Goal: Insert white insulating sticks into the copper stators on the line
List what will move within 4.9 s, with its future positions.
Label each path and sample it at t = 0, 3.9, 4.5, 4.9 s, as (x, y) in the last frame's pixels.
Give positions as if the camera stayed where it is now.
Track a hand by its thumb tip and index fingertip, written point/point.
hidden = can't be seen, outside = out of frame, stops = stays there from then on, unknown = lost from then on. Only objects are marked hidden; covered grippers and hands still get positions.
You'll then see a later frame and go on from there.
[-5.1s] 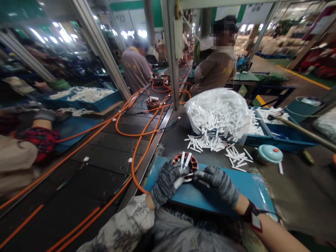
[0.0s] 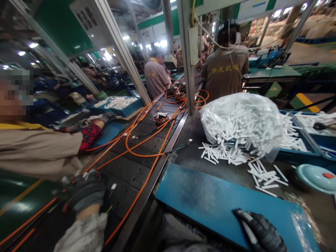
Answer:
copper stator with orange cable: (79, 188) hidden outside outside
copper stator with orange cable: hidden (178, 169) (204, 188) (205, 189)
left hand: (104, 177)/(100, 172) (188, 184)/(188, 174) (209, 188)/(204, 186) (206, 180)/(204, 177)
right hand: (250, 226)/(237, 213) (237, 211)/(230, 203) (217, 204)/(209, 184) (224, 203)/(213, 184)

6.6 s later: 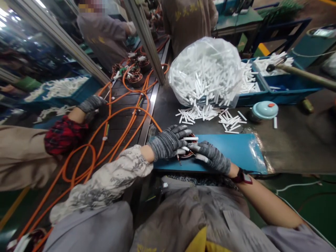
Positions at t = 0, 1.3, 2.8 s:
left hand: (186, 151)/(193, 143) (175, 157)/(184, 136) (182, 153)/(187, 144)
right hand: (197, 156)/(188, 147) (198, 161)/(191, 158) (196, 143)/(196, 154)

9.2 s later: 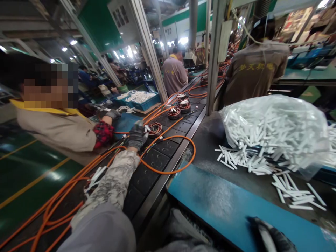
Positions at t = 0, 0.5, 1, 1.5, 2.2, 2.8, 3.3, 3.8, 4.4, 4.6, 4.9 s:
copper stator with orange cable: (154, 130) (153, 131) (155, 141) (212, 191) (217, 194) (226, 194) (221, 193) (223, 193) (221, 192) (222, 192) (222, 195)
left hand: (148, 133)/(144, 126) (162, 134)/(157, 130) (159, 135)/(154, 138) (212, 187)/(220, 169) (208, 185)/(213, 173) (236, 194)/(233, 183) (218, 182)/(212, 173) (223, 194)/(217, 188) (225, 193)/(218, 190) (233, 204)/(229, 196) (234, 201)/(238, 177)

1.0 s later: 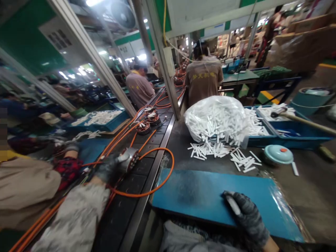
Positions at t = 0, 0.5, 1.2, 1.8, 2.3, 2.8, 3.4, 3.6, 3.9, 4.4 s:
copper stator with orange cable: (128, 160) (190, 185) (195, 187) (203, 183) (199, 184) (200, 184) (199, 183) (200, 183) (200, 185) (201, 181)
left hand: (130, 152)/(126, 157) (188, 182)/(192, 164) (186, 182)/(189, 169) (209, 180)/(207, 172) (195, 175)/(190, 170) (200, 184)/(197, 182) (202, 183)/(197, 183) (210, 189)/(207, 184) (210, 186)/(209, 165) (199, 182)/(199, 173)
right hand: (231, 200)/(222, 196) (198, 212)/(200, 188) (205, 191)/(198, 184) (215, 181)/(208, 172) (210, 180)/(203, 176) (209, 183)/(202, 180) (203, 182)/(201, 182) (210, 180)/(206, 172) (222, 184)/(219, 176) (219, 191)/(210, 180)

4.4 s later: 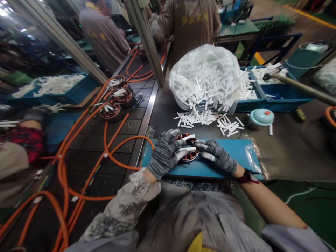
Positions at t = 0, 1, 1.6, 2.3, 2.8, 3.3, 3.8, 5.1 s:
copper stator with orange cable: (186, 148) (185, 149) (186, 148) (185, 149) (183, 141) (183, 140) (183, 140) (81, 185)
white insulating stick: hidden hidden hidden hidden hidden (208, 140) (192, 146) (100, 187)
left hand: (184, 149)/(185, 141) (186, 146)/(192, 140) (190, 146)/(194, 138) (183, 162)/(187, 141) (188, 151)/(188, 139) (189, 152)/(189, 145) (188, 152)/(190, 145) (98, 181)/(84, 177)
right hand: (202, 155)/(195, 146) (195, 147)/(188, 144) (191, 147)/(188, 145) (186, 155)/(183, 153) (214, 128)/(214, 128) (209, 141)/(207, 139) (193, 145)/(192, 147) (214, 152)/(214, 147)

